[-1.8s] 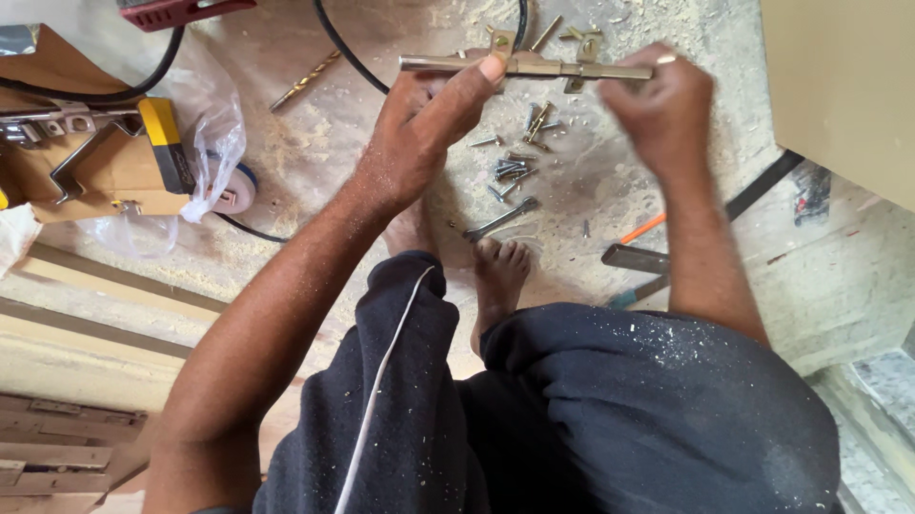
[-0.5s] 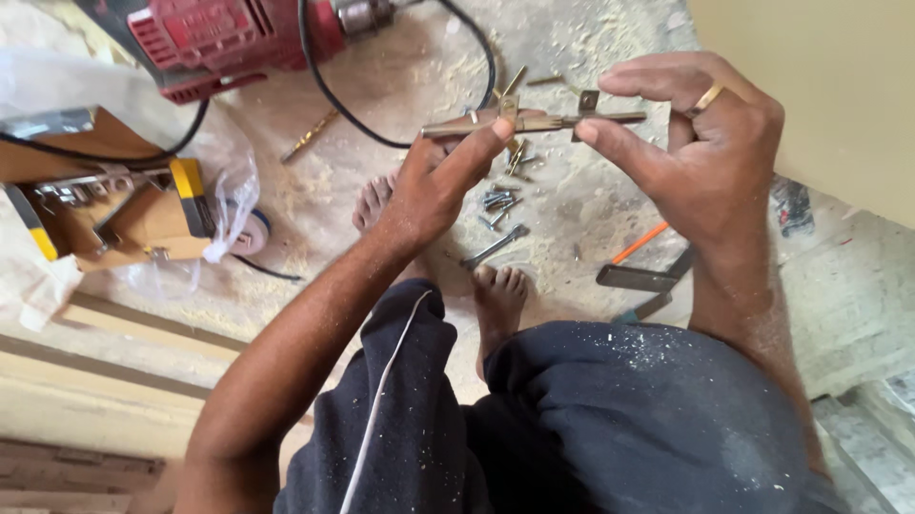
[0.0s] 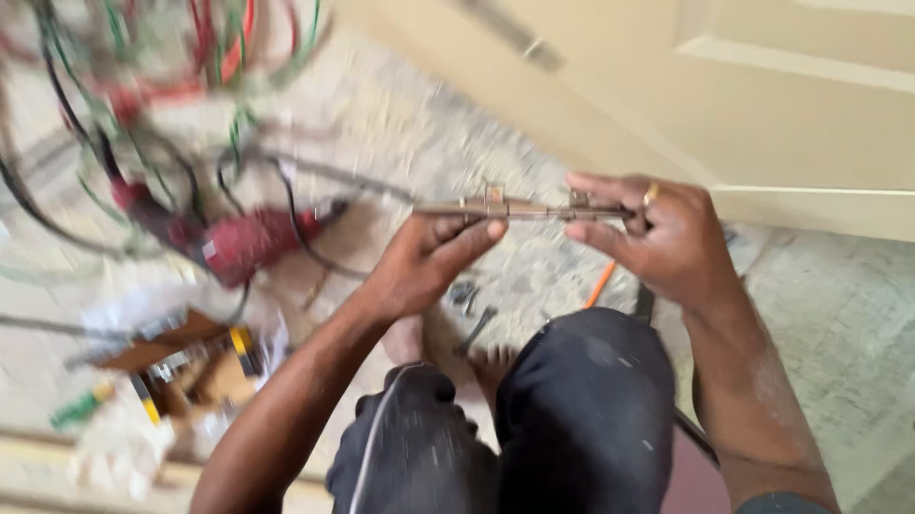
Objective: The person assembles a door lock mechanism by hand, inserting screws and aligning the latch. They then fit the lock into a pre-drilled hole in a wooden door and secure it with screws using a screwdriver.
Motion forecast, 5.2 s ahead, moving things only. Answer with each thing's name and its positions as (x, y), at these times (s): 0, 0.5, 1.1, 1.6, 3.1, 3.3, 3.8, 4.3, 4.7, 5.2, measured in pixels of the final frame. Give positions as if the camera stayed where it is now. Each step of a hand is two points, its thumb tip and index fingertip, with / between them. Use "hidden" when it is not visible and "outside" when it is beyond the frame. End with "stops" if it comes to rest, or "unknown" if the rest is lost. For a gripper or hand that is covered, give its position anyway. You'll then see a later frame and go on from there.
steel sliding door latch with brackets: (529, 211) outside hidden hidden hidden hidden hidden hidden hidden hidden
left hand: (497, 231)/(513, 217) outside unknown
right hand: (571, 235)/(579, 181) outside unknown

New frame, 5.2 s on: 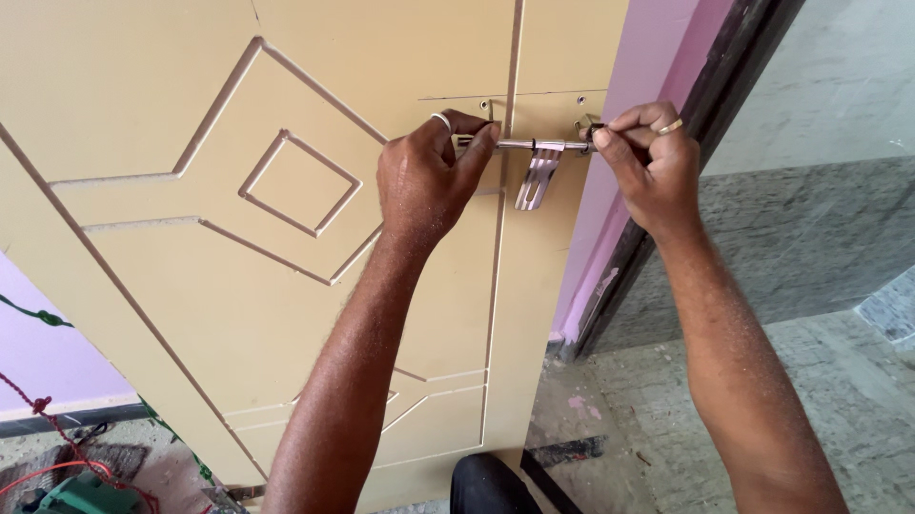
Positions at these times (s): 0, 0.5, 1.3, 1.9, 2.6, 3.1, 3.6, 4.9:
steel sliding door latch with brackets: (542, 146) (540, 149) (535, 148) (531, 145) (532, 142) (537, 142) (535, 127) (537, 119)
left hand: (493, 131)/(476, 129) (490, 135)/(487, 118) (484, 133)/(476, 108) (479, 120)/(469, 109) (478, 126)/(472, 114) (482, 127)/(476, 115) (477, 121)/(469, 106) (474, 102)/(449, 115)
right hand: (601, 132)/(611, 125) (595, 134)/(588, 127) (592, 135)/(584, 122) (588, 132)/(581, 123) (584, 135)/(583, 129) (588, 131)/(585, 123) (582, 104)/(589, 94) (574, 138)/(573, 127)

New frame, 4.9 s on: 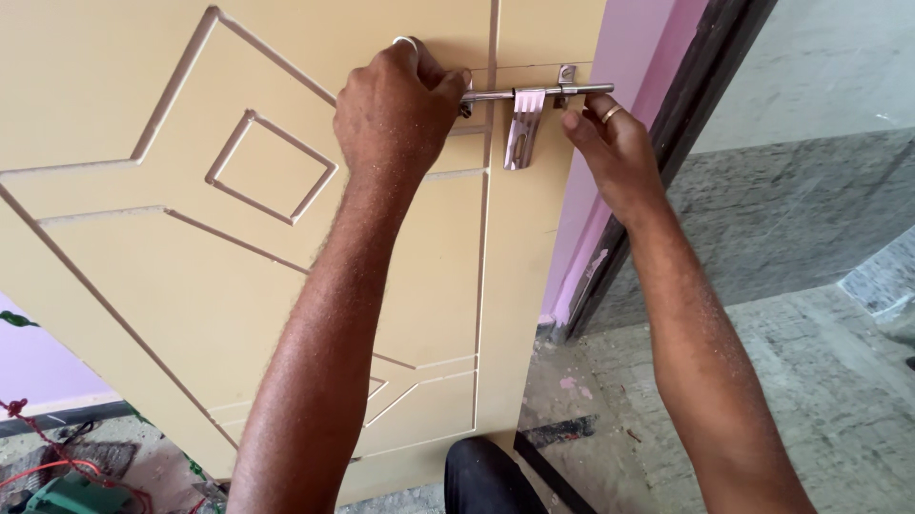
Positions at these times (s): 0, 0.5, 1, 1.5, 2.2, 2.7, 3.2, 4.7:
steel sliding door latch with brackets: (525, 96) (522, 94) (521, 90) (524, 84) (525, 74) (537, 72) hidden hidden
left hand: (459, 78)/(432, 91) (452, 75)/(428, 91) (471, 101)/(428, 95) (476, 105)/(429, 79) (482, 90)/(416, 54) (482, 92)/(422, 34) unknown
right hand: (565, 115)/(563, 104) (559, 97)/(563, 94) (579, 93)/(558, 105) (583, 110)/(573, 109) (561, 127)/(548, 145) (570, 133)/(554, 148) (569, 138)/(561, 166) (486, 404)/(491, 416)

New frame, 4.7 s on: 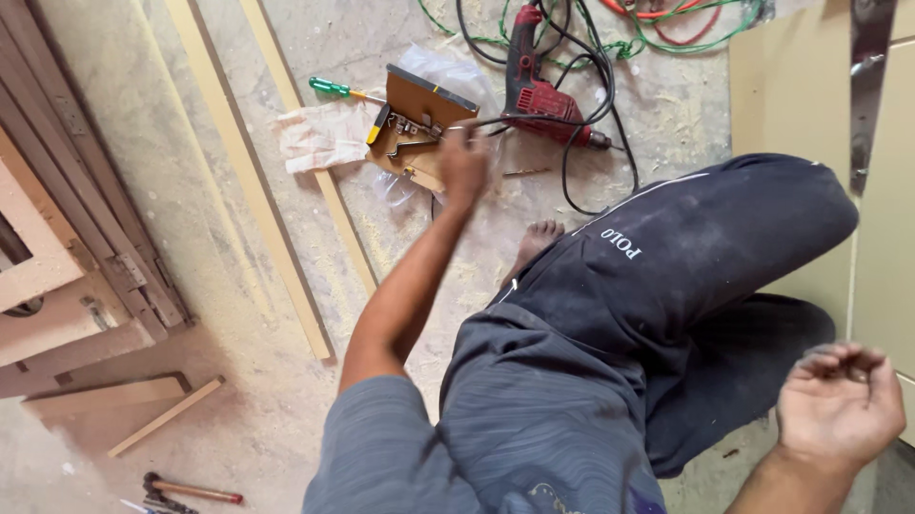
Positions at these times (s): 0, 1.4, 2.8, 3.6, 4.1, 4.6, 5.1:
steel bolt rod with flat handle: (417, 126) (417, 126) hidden (396, 132) (795, 239) outside outside
left hand: (486, 126)/(483, 114) (410, 136)/(402, 116) (421, 126)/(407, 125) (381, 132)/(381, 120) (611, 213)/(621, 205) (733, 233)/(750, 233) (563, 99)/(572, 112)
right hand: (886, 365)/(867, 370) outside/(899, 435) (907, 446)/(885, 448) (882, 422)/(861, 424) (729, 296)/(694, 271) (833, 397)/(791, 366) (905, 441)/(872, 427)

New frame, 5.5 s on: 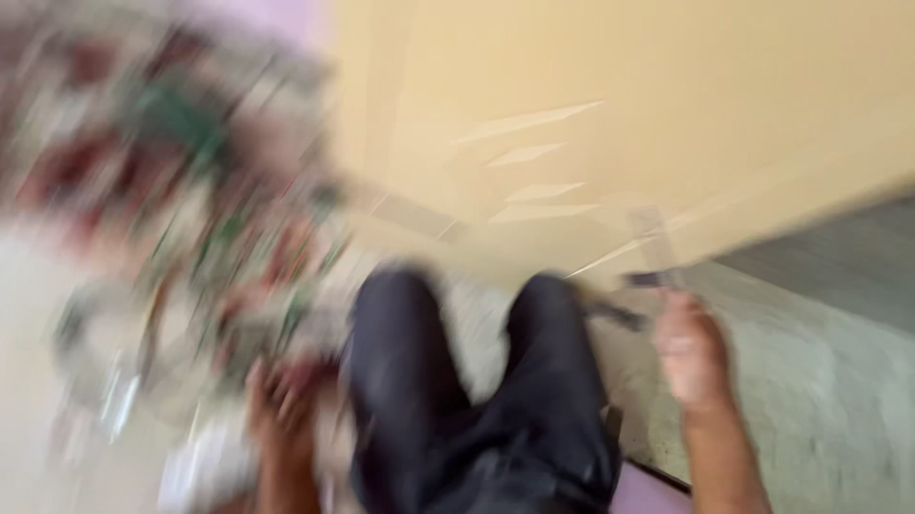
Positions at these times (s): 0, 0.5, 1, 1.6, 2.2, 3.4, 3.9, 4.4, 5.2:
steel bolt rod with flat handle: (663, 274) (783, 201) outside outside hidden hidden hidden hidden hidden
left hand: (260, 358)/(277, 360) (342, 70)/(343, 75) (480, 476)/(501, 496) (625, 491)/(630, 468) (532, 349)/(555, 348) (840, 237)/(755, 186) outside unknown
right hand: (687, 295)/(666, 302) (851, 244)/(768, 253) outside outside unknown

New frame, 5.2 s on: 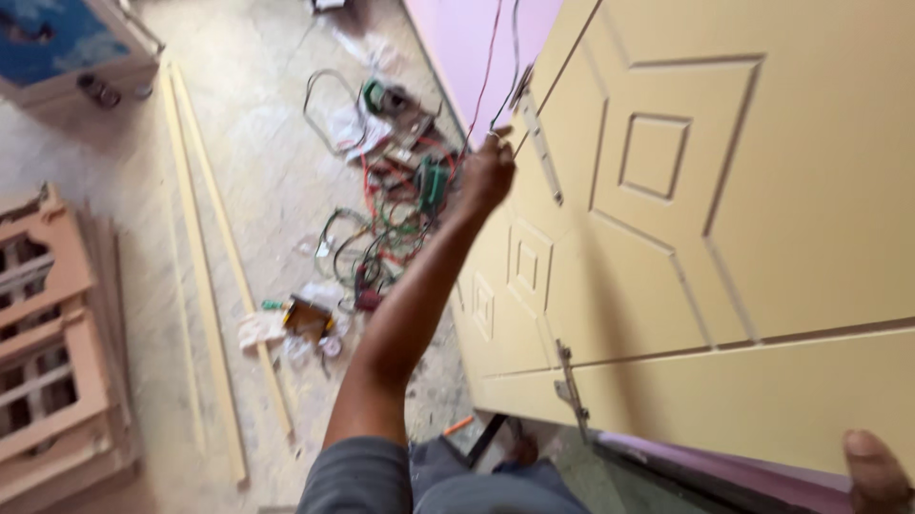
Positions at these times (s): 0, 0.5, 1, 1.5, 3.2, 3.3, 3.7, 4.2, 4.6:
beige door with diamond grooves: (686, 228) outside outside (838, 62) hidden hidden hidden (637, 165) (733, 146)
left hand: (506, 141)/(510, 124) (556, 37)/(566, 15) (535, 37)/(534, 14) (501, 34)/(501, 20) (426, 390)/(426, 385) (422, 394)/(424, 390) (414, 425)/(410, 409) (429, 409)/(444, 412) (458, 405)/(468, 406)
right hand: (914, 419)/(880, 439) outside outside/(889, 348) (874, 321)/(851, 340) unknown

